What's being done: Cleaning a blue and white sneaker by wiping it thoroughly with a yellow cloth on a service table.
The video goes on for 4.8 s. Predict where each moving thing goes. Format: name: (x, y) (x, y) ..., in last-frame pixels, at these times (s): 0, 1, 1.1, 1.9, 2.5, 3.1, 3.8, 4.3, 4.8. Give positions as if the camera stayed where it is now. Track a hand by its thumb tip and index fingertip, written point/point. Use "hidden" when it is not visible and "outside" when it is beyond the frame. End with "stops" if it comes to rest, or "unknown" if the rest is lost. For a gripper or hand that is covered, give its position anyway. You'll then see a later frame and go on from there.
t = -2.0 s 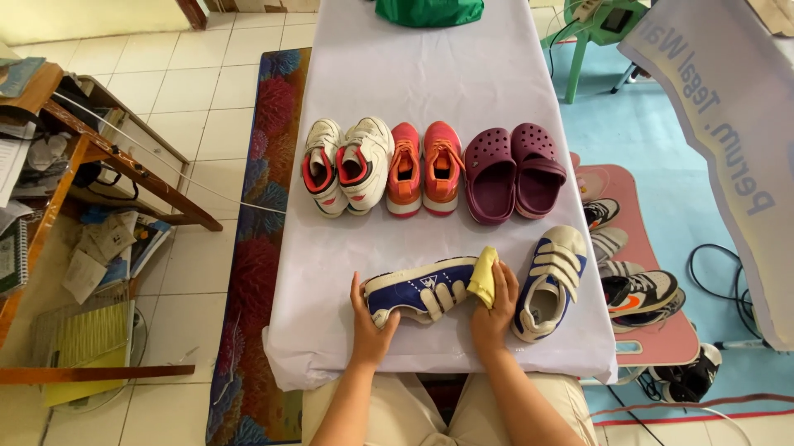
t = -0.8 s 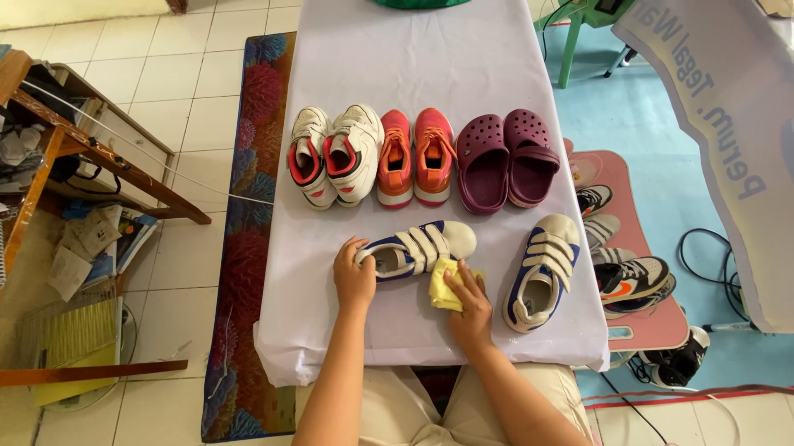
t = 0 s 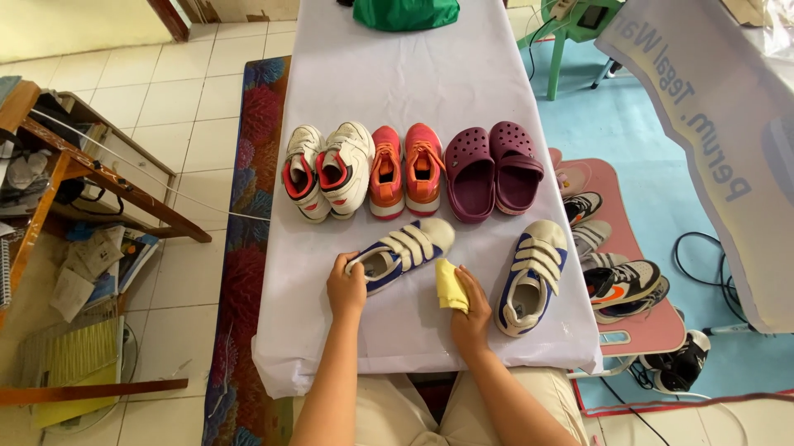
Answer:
blue and white sneaker: (401, 253) (418, 297) (419, 296) (370, 317) (392, 285) (392, 286) (388, 282) (396, 278) (391, 286)
yellow cloth: (450, 286) (450, 288) (450, 288) (457, 287) (456, 285) (458, 281) (434, 270) (362, 338) (429, 277)
left hand: (357, 270)/(361, 257) (382, 297)/(392, 266) (378, 290)/(410, 253) (357, 345)/(348, 292) (380, 287)/(357, 263) (373, 319)/(355, 288) (368, 319)/(359, 296) (357, 309)/(358, 295) (368, 323)/(363, 296)
right hand: (465, 295)/(457, 270) (460, 304)/(452, 275) (461, 305)/(452, 275) (466, 298)/(459, 274) (463, 296)/(456, 272) (464, 294)/(461, 272) (442, 287)/(432, 255) (369, 351)/(342, 336) (440, 297)/(422, 262)

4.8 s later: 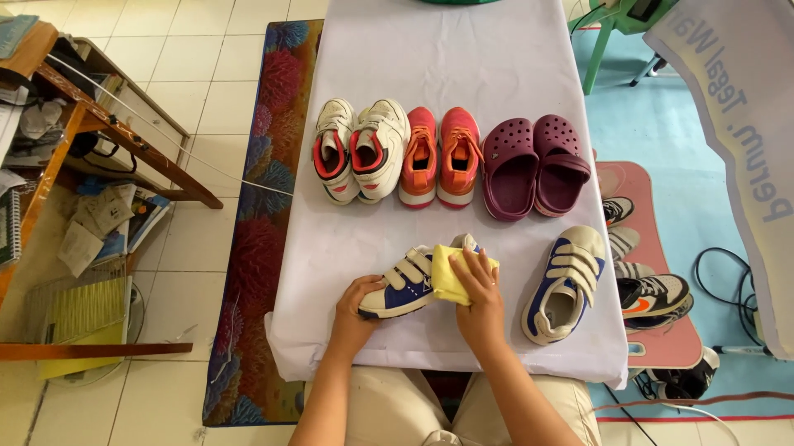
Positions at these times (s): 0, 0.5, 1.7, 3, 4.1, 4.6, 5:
yellow cloth: (457, 275) (429, 311) (470, 294) (463, 300) (436, 318) (483, 284) (482, 285)
right hand: (466, 297)/(451, 260) (425, 321)/(419, 297) (477, 301)/(480, 280) (459, 307)/(461, 287) (430, 325)/(423, 308) (490, 297)/(488, 268) (483, 291)/(489, 269)

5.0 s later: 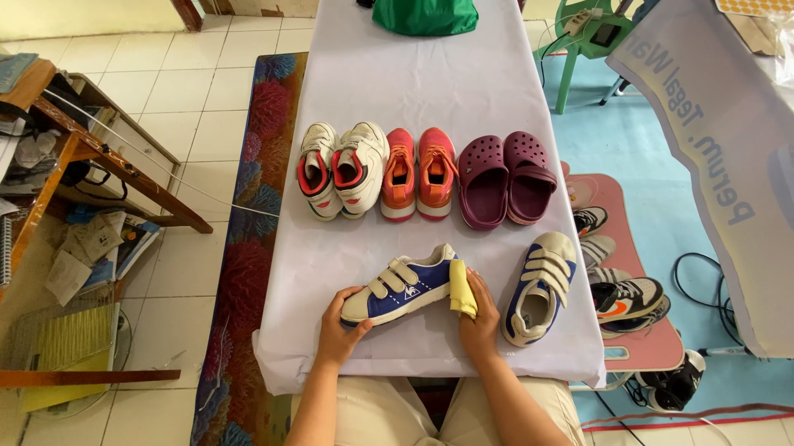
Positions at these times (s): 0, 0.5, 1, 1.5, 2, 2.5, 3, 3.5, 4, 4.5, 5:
yellow cloth: (462, 289) (461, 288) (450, 296) (397, 333) (428, 287) (418, 298) (392, 326) (420, 315) (400, 318) (415, 318) (445, 302)
left hand: (376, 320)/(363, 290) (375, 319)/(361, 290) (377, 320)/(364, 290) (365, 317)/(363, 289) (363, 310)/(363, 289) stops
right hand: (463, 295)/(467, 273) (463, 294)/(466, 273) (456, 301)/(456, 280) (400, 346)/(387, 324) (436, 298)/(430, 268) (422, 311)/(416, 280) (389, 339)/(385, 310) (417, 320)/(423, 294) (396, 329)/(385, 300) (405, 332)/(403, 304) (437, 309)/(443, 283)

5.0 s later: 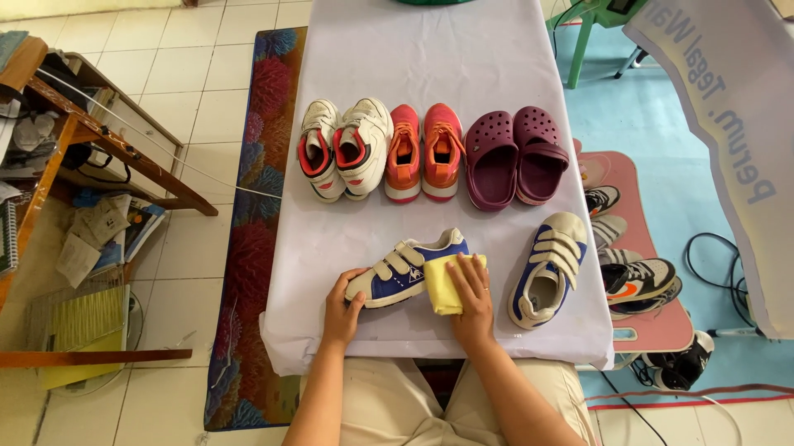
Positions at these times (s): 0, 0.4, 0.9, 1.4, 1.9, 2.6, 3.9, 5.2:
yellow cloth: (450, 284) (469, 266) (461, 274) (453, 287) (484, 260) (485, 264) (491, 270) (472, 280)
left hand: (363, 290)/(367, 271) (365, 292)/(367, 272) (375, 301)/(368, 273) (378, 305)/(371, 274) (380, 308)/(369, 275) (381, 306)/(364, 273) (387, 301)/(357, 263) (442, 323)/(407, 281)
right hand: (442, 291)/(448, 265) (476, 281)/(481, 254) (475, 293)/(474, 258) (454, 298)/(456, 285) (483, 267)/(484, 258) (482, 268)/(485, 261) (489, 275)/(487, 267) (477, 278)/(474, 271)

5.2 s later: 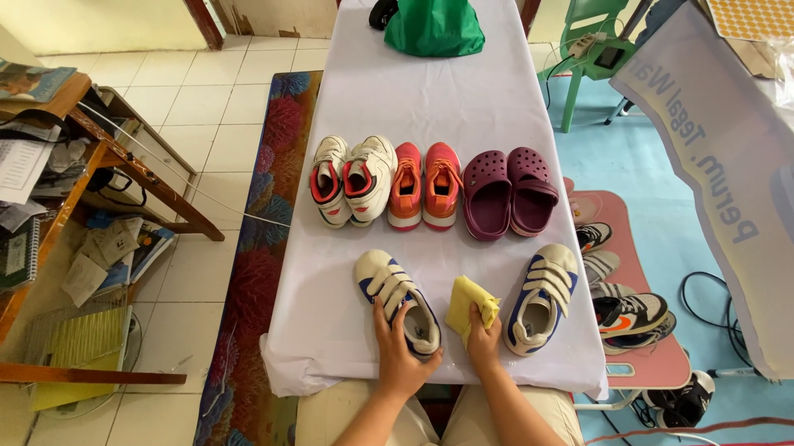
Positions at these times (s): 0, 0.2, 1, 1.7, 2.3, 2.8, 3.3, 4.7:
blue and white sneaker: (397, 299) (412, 305) (413, 305) (427, 310) (421, 302) stops
left hand: (441, 348)/(408, 305) (431, 365)/(424, 312) (437, 365)/(393, 306) (440, 378)/(410, 309) (409, 337)/(390, 293) stops

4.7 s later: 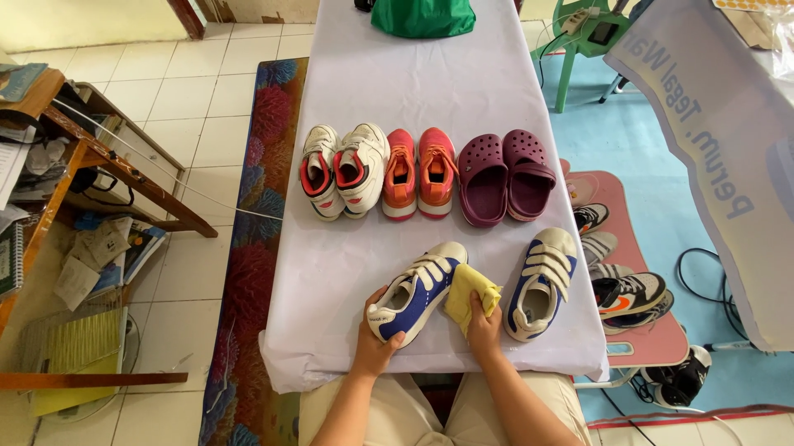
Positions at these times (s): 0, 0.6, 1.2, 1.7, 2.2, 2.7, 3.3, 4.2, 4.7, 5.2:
blue and white sneaker: (416, 292) (418, 292) (424, 292) (428, 296) (430, 294) (429, 295) (428, 297) (430, 292) stops
yellow cloth: (470, 296) (471, 295) (474, 290) (447, 272) (467, 298) (434, 261) (436, 273) (453, 277) (457, 340) (453, 332)
left hand: (404, 331)/(387, 288) (407, 332)/(388, 288) (420, 339)/(396, 290) (428, 348)/(406, 293) (435, 350)/(403, 290) (430, 345)/(404, 290) (430, 346)/(407, 291) (426, 339)/(402, 292) stops
right hand: (474, 293)/(472, 283) (475, 293)/(471, 285) (475, 291)/(473, 289) (452, 289)/(450, 260) (466, 313)/(468, 295) (441, 280)/(437, 245) (434, 288)/(436, 258) (465, 291)/(454, 268) (468, 336)/(466, 341) (466, 331)/(456, 336)

